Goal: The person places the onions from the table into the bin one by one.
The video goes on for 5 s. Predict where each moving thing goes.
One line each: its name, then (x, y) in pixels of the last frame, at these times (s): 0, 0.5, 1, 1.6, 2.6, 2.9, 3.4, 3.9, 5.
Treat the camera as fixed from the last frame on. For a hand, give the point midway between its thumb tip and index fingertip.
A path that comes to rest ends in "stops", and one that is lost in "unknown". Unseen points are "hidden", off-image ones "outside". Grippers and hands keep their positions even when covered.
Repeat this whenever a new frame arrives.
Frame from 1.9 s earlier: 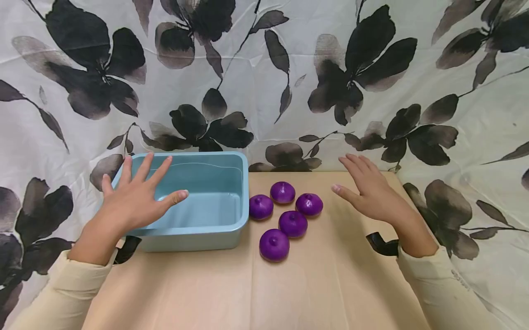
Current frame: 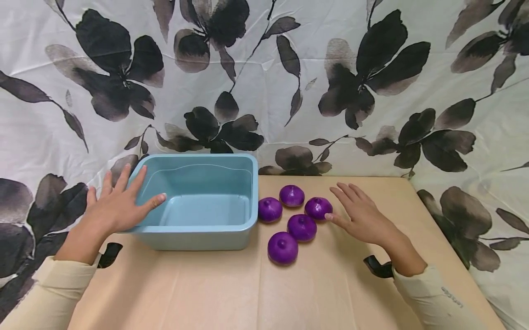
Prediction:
purple onion: (318, 208) (318, 208) (318, 208) (317, 205) (319, 199) (314, 193) (302, 187) (279, 179) (224, 171)
left hand: (159, 179) (147, 177) (133, 179) (137, 188) stops
right hand: (335, 203) (331, 205) (326, 201) (322, 204) (324, 199) (319, 194) (307, 189) (285, 179) (229, 170)

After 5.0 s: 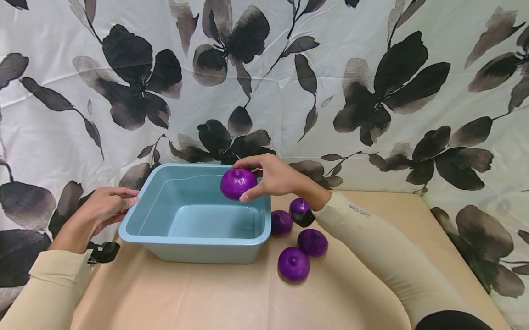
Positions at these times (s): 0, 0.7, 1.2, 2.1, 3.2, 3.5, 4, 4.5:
purple onion: (238, 184) (205, 179) (192, 180) (176, 192) (178, 207) (187, 216) stops
right hand: (242, 184) (208, 178) (195, 179) (180, 192) (183, 204) (184, 193) (223, 179) (303, 210)

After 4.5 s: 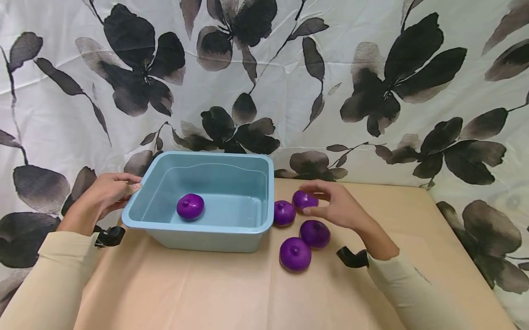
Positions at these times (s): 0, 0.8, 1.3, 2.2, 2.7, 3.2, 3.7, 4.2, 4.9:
purple onion: (315, 234) (313, 236) (316, 229) (294, 214) (268, 203) (241, 193) (215, 188) (193, 188) (173, 197)
right hand: (307, 201) (315, 238) (317, 231) (297, 217) (272, 206) (246, 195) (219, 191) (198, 190) (178, 198)

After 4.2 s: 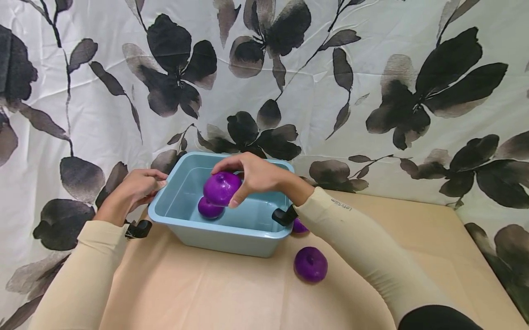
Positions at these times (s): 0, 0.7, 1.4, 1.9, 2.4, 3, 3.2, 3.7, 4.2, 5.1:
purple onion: (222, 189) (202, 196) (195, 204) (197, 210) (196, 214) (204, 221) stops
right hand: (226, 191) (204, 198) (195, 205) (199, 210) (202, 217) (199, 198) (214, 187) (288, 232) (316, 269) (313, 278)

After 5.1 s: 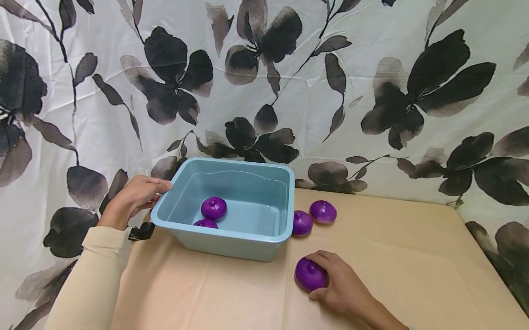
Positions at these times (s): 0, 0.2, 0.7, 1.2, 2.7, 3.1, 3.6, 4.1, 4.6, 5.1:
purple onion: (312, 273) (308, 275) (301, 266) (289, 248) (233, 192) (225, 186) (222, 184) (222, 184) (223, 188) (226, 200)
right hand: (314, 278) (310, 280) (304, 273) (293, 255) (236, 195) (228, 189) (226, 184) (227, 184) (229, 188) (233, 200)

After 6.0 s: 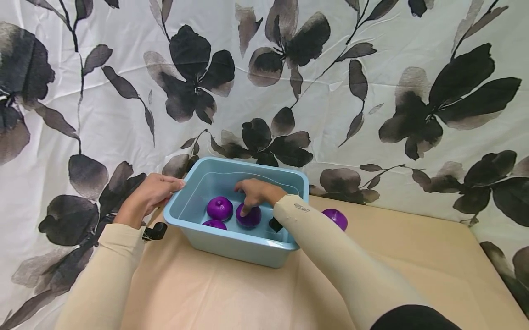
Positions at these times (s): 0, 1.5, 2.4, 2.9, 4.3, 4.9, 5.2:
purple onion: (335, 219) (335, 219) (337, 221) (339, 216) (292, 199) (256, 200) (247, 201)
right hand: (242, 201) (337, 218) (341, 221) (341, 215) (290, 198) (255, 202) (245, 203)

